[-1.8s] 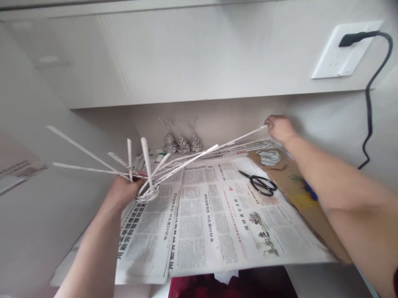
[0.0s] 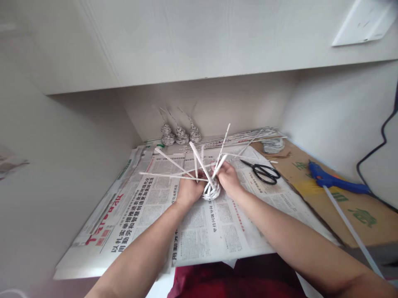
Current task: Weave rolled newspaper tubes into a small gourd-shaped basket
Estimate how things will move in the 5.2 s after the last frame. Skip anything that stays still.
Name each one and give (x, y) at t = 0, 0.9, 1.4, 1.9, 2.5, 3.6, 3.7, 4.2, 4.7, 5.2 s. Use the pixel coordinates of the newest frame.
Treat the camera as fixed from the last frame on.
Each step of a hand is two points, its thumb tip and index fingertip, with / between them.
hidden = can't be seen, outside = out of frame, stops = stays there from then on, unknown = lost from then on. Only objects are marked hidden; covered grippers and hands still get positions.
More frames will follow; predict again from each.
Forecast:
left hand: (205, 178)/(208, 177) (205, 178)/(208, 178) (202, 180)/(205, 178) (201, 177)/(204, 175) (199, 187)/(203, 180) (203, 181)/(198, 182) (203, 181)/(199, 182) (207, 183)/(202, 176) (207, 181)/(204, 180) (205, 178)/(200, 180)
right hand: (211, 167)/(211, 166) (222, 157)/(222, 151) (210, 177)/(211, 173) (209, 175)/(208, 178) (209, 176)/(208, 179) (206, 181)/(206, 178) (206, 183)/(209, 179) (208, 182)/(205, 181) (208, 183)/(209, 181) (208, 182)/(208, 179)

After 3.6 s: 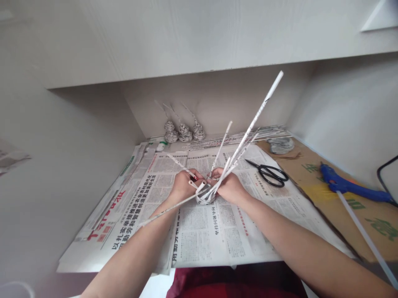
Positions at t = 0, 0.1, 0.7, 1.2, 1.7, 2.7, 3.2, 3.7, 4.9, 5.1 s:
right hand: (209, 181)/(209, 178) (208, 183)/(211, 180) (211, 183)/(208, 181) (210, 183)/(212, 181) (211, 182)/(211, 179) (210, 184)/(214, 185) (210, 194)/(205, 191) (210, 185)/(207, 183) (205, 204)/(203, 202) (205, 189)/(206, 186)

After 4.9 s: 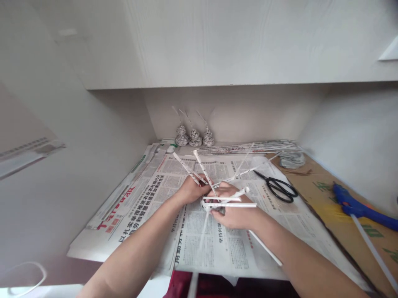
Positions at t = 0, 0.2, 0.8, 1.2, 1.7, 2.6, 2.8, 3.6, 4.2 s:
partly woven newspaper basket with long spokes: (210, 201) (211, 200) (213, 199) (213, 200) (217, 202) (217, 198) stops
right hand: (211, 210)/(209, 207) (213, 194)/(214, 192) (230, 169)/(224, 179) (225, 177)/(225, 185) (225, 175)/(229, 176) (227, 170)/(227, 166) (223, 171)/(227, 168) unknown

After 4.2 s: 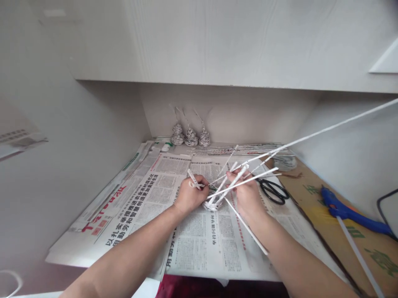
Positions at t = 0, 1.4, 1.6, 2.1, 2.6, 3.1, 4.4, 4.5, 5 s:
partly woven newspaper basket with long spokes: (213, 199) (213, 204) (213, 204) stops
left hand: (205, 187)/(209, 188) (207, 189)/(211, 189) (208, 189)/(212, 189) (208, 191)/(213, 189) (210, 191)/(213, 188) (210, 192)/(214, 191) (208, 195)/(212, 196) stops
right hand: (227, 172)/(235, 174) (272, 158)/(235, 167) (252, 161)/(230, 179) (225, 184)/(231, 188) (218, 193)/(219, 189) (219, 195)/(216, 190) unknown

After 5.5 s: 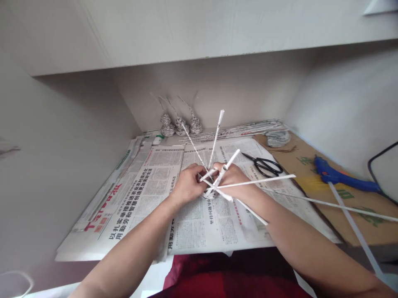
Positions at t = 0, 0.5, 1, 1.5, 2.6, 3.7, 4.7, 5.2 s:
partly woven newspaper basket with long spokes: (210, 189) (211, 192) (211, 193) (205, 185) (203, 182) (207, 185) (205, 183) (204, 183)
left hand: (206, 179)/(208, 179) (205, 176)/(208, 177) (209, 180)/(212, 180) (201, 173)/(204, 172) (198, 172)/(201, 169) (202, 174)/(207, 173) (198, 174)/(201, 174) (197, 174)/(202, 174)
right hand: (212, 184)/(215, 181) (215, 183)/(214, 182) (215, 180)/(216, 180) (216, 170)/(214, 170) (208, 175)/(203, 167) (211, 161)/(212, 155) (208, 171)/(211, 174) (211, 172)/(213, 175)

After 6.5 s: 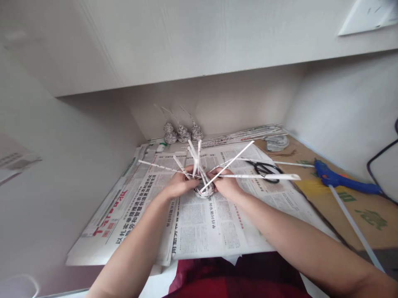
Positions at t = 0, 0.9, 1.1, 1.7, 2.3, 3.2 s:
left hand: (200, 183)/(205, 171) (202, 184)/(202, 178) (201, 182)/(201, 178) (198, 180)/(203, 177) (200, 181)/(203, 177) (200, 179)/(199, 178)
right hand: (208, 175)/(207, 175) (207, 178)/(204, 180) (207, 179)/(204, 181) (207, 176)/(207, 177) (207, 177)/(209, 178) (209, 176)/(216, 185)

